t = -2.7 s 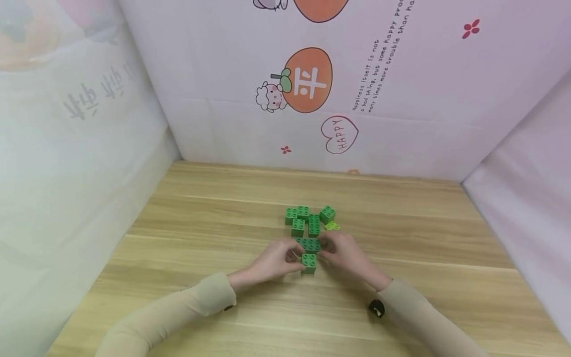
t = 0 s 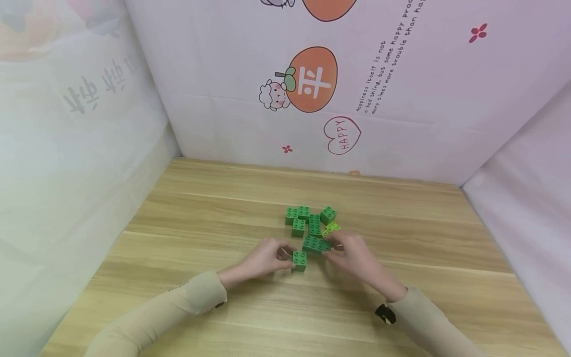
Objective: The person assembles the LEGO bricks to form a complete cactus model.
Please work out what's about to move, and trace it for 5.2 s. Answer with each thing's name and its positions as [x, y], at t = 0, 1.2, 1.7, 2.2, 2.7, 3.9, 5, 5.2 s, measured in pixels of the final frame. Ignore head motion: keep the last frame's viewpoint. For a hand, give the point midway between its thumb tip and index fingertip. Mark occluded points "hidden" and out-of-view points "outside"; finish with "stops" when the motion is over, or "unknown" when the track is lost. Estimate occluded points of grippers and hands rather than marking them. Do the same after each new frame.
dark green long brick: [317, 245] [309, 253] stops
right hand: [332, 247] [325, 255] [324, 257] [321, 257] stops

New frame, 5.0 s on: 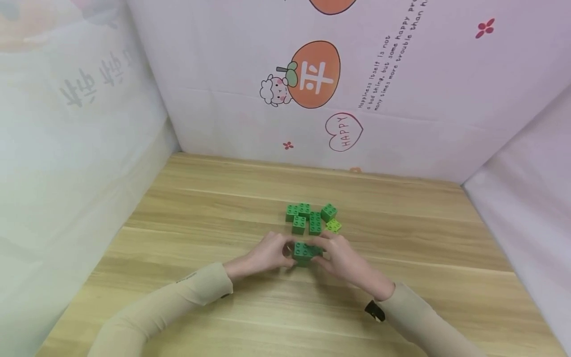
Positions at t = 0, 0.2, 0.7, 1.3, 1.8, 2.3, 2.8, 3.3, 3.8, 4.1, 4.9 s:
right hand: [318, 253] [320, 253] [319, 253] [320, 255] [319, 254] [322, 252] [337, 237] stops

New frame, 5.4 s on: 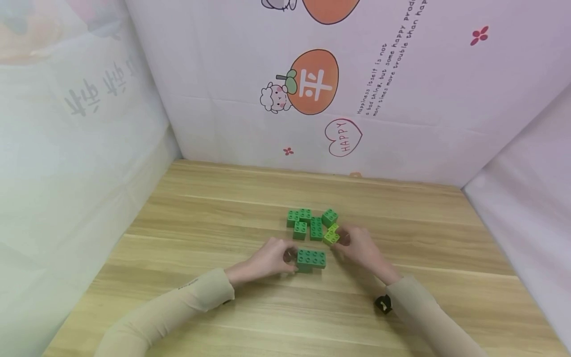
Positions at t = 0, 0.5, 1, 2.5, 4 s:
lime green square brick: [331, 238] [331, 239] [326, 239] [309, 250] [306, 253]
right hand: [342, 241] [343, 241] [337, 241] [321, 253] [319, 255]

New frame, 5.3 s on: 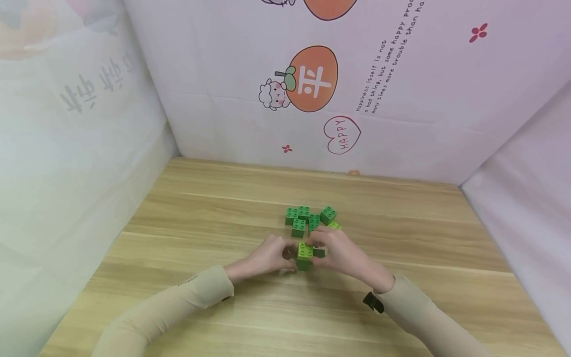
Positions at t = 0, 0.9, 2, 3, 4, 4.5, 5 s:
green square brick: [303, 268] [304, 268] [304, 268] [304, 267] [310, 270] [314, 272] [316, 273]
dark green long brick: [314, 256] [314, 256] [314, 256] [314, 257] [321, 261] [325, 263] [327, 264]
lime green square brick: [305, 251] [306, 252] [305, 251] [305, 251] [312, 253] [316, 256] [318, 257]
left hand: [308, 263] [308, 264] [308, 263] [308, 263] [308, 250] [317, 244] [318, 238]
right hand: [317, 254] [316, 254] [318, 252] [325, 258] [332, 261] [337, 264] [338, 264]

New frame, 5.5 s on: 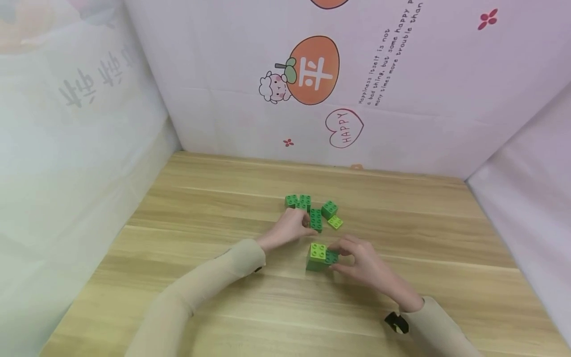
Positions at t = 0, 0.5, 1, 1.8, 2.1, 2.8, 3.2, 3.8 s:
green long brick: [316, 220] [317, 217] [314, 218] [312, 215] [311, 218] [302, 222] [301, 221] [302, 229]
left hand: [323, 229] [325, 231] [316, 227] [317, 226] [312, 227] [304, 222] [302, 222] [303, 228]

